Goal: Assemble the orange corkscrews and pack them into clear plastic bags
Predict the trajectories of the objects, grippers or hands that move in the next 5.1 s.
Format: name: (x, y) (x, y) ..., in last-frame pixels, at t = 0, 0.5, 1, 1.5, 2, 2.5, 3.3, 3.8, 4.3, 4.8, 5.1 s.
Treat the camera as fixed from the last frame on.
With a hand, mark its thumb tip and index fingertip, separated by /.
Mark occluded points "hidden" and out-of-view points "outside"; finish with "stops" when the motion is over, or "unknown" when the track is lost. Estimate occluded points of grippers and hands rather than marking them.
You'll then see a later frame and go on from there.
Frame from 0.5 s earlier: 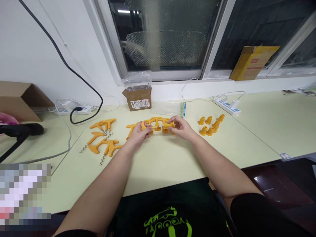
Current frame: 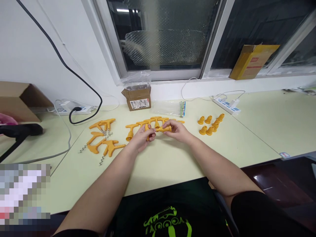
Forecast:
orange T-handle corkscrew: (150, 130) (152, 132) (153, 136) (162, 144) (160, 141) stops
orange corkscrew cap: (165, 129) (165, 135) (167, 144) (170, 152) (156, 151) (156, 151) (156, 151) (156, 151) (159, 153) stops
orange T-handle corkscrew: hidden hidden hidden hidden (107, 140) (141, 132) (150, 134) (154, 143) (175, 141) (171, 142) (171, 142)
orange corkscrew cap: hidden hidden hidden hidden hidden (179, 131) (168, 136) (170, 148) (184, 146) (177, 151) (177, 151)
left hand: (158, 131)/(150, 128) (162, 136)/(151, 131) (164, 142)/(152, 134) (125, 147)/(123, 139) (109, 143)/(109, 139) (147, 133)/(142, 132) (153, 137)/(148, 129) (157, 147)/(157, 142) (163, 158)/(167, 152) (116, 145)/(115, 142) (116, 147)/(112, 139)
right hand: (164, 133)/(163, 129) (161, 130)/(163, 134) (164, 137)/(164, 139) (164, 147)/(170, 146) (200, 130)/(202, 124) (175, 134)/(180, 126) (165, 141)/(164, 136) (164, 144)/(164, 149) (179, 149)/(179, 147) (204, 130)/(207, 123) (208, 131)/(209, 125)

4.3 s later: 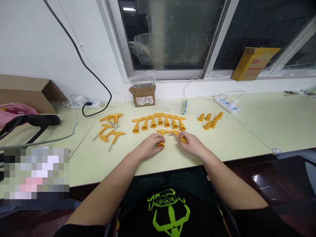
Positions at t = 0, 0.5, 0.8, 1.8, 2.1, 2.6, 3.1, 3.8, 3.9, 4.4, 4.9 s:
orange corkscrew cap: (184, 140) (177, 143) stops
orange T-handle corkscrew: (116, 136) (117, 135) (118, 136) (147, 131) (153, 135) (160, 143) (188, 131) (196, 128) stops
orange corkscrew cap: hidden hidden (210, 124) (172, 134) (172, 136) (177, 145) (199, 137) (204, 136) stops
orange T-handle corkscrew: hidden hidden hidden (105, 136) (105, 136) (105, 136) (108, 134) (118, 126) (125, 125) (145, 126) (148, 127)
orange corkscrew cap: hidden hidden hidden hidden hidden hidden hidden (214, 123) (214, 123) (197, 123) (173, 129)
left hand: (164, 148)/(168, 143) (124, 136)/(122, 133) (124, 137)/(120, 131) (152, 131)/(150, 131) (161, 135)/(157, 139) (158, 145)/(166, 143) (117, 133)/(114, 127) (121, 121)/(120, 119) (129, 122)/(126, 119) (151, 124)/(150, 122) (152, 127)/(150, 127)
right hand: (179, 141)/(179, 139) (202, 126)/(206, 120) (207, 127)/(208, 122) (172, 136)/(171, 133) (169, 141)/(168, 136) (171, 141)/(173, 147) (194, 136)/(197, 136) (210, 126)/(211, 122) (210, 126)/(212, 121) (192, 125)/(199, 119) (173, 131)/(173, 127)

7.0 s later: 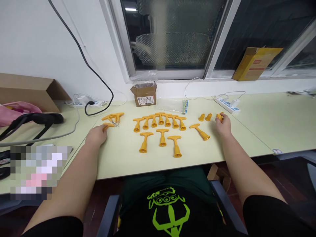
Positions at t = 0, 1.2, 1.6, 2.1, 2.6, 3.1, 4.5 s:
orange T-handle corkscrew: (197, 128) (197, 128) (197, 128) (197, 128) (197, 128) (198, 132) (181, 136)
orange corkscrew cap: (204, 136) (204, 136) (204, 136) (204, 136) (204, 136) (206, 140) (185, 145)
orange T-handle corkscrew: (105, 127) (154, 137) (153, 129) (156, 131) (144, 136) (122, 142) (133, 139)
orange corkscrew cap: hidden (173, 136) (168, 130) (171, 131) (163, 135) (123, 152) (134, 147)
orange corkscrew cap: hidden (201, 117) (201, 117) (201, 117) (201, 117) (201, 117) (194, 112)
left hand: (108, 131)/(106, 128) (160, 138)/(158, 134) (161, 130)/(157, 135) (163, 133)/(158, 135) (150, 138)/(150, 134) (127, 142)/(124, 138) unknown

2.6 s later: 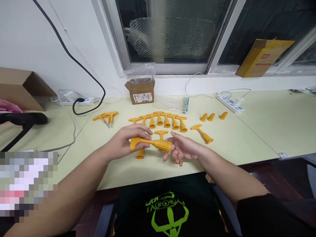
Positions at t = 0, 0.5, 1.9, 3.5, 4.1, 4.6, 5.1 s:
orange T-handle corkscrew: (198, 130) (199, 133) (181, 137) stops
orange corkscrew cap: (207, 138) (208, 143) (186, 149) stops
orange T-handle corkscrew: (141, 142) (116, 146) (129, 141) stops
orange corkscrew cap: (163, 146) (116, 161) (132, 154) stops
orange T-handle corkscrew: hidden hidden hidden (153, 130) (114, 121) (120, 133) (120, 133)
orange corkscrew cap: (203, 118) (203, 118) (196, 111) (171, 134) (126, 116) (123, 122) (123, 122)
orange corkscrew cap: (211, 117) (211, 117) (211, 117) (211, 117) (212, 115) (213, 114) (202, 117)
left hand: (148, 147)/(148, 141) (122, 146)/(118, 141) unknown
right hand: (169, 135)/(163, 146) (206, 145)/(205, 139) (192, 114)/(194, 110) (164, 129)/(164, 140) (204, 112)/(206, 110) (210, 116)/(210, 113) (201, 115)/(203, 113)

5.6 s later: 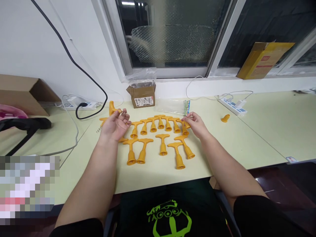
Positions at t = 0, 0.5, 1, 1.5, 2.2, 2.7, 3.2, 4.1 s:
orange T-handle corkscrew: (114, 110) (144, 120) (153, 125) (153, 128) (149, 125) (111, 125) (114, 136) (111, 137)
orange corkscrew cap: (187, 121) (171, 125) (171, 128) (171, 133) (165, 128) (122, 120) (118, 126) (118, 127)
orange T-handle corkscrew: (103, 121) (103, 121) (103, 121) (103, 121) (103, 121) (103, 121) (103, 121) (140, 109)
orange corkscrew cap: (225, 118) (225, 118) (225, 118) (225, 118) (225, 118) (224, 118) (224, 118) (181, 111)
left hand: (120, 109)/(122, 112) (153, 122)/(150, 121) (156, 122)/(155, 125) (160, 129)/(155, 130) (155, 124)/(152, 127) (115, 126)/(114, 126) (111, 137)/(113, 129) (147, 117)/(145, 114)
right hand: (183, 118)/(187, 117) (168, 129)/(169, 122) (168, 131)/(167, 129) (165, 129)/(168, 133) (166, 131)/(165, 129) (212, 115)/(216, 109) (220, 121)/(221, 116) (179, 114)/(181, 109)

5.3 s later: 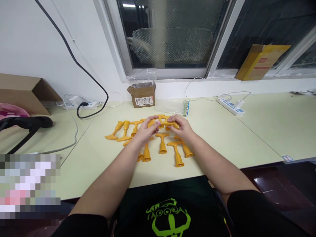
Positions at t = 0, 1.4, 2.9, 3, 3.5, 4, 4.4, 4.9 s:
orange T-handle corkscrew: (154, 122) (154, 123) (112, 123) stops
orange corkscrew cap: (170, 123) (167, 130) hidden hidden (107, 130) stops
clear plastic bag with colorful header: (172, 107) (172, 107) (189, 113) (187, 116) (183, 127) (166, 127) (143, 109) (148, 109)
left hand: (159, 122)/(158, 118) (159, 126)/(161, 117) (111, 122)/(106, 121) (110, 121)/(106, 120) (140, 122)/(139, 119) (157, 125)/(153, 122) (146, 117)/(139, 120) (146, 119)/(139, 113)
right hand: (168, 127)/(168, 124) (166, 126)/(164, 127) (207, 109)/(213, 110) (205, 110)/(210, 111) (194, 109)/(195, 109) (184, 111)/(187, 109) (171, 122)/(170, 120) (175, 123)/(177, 118)

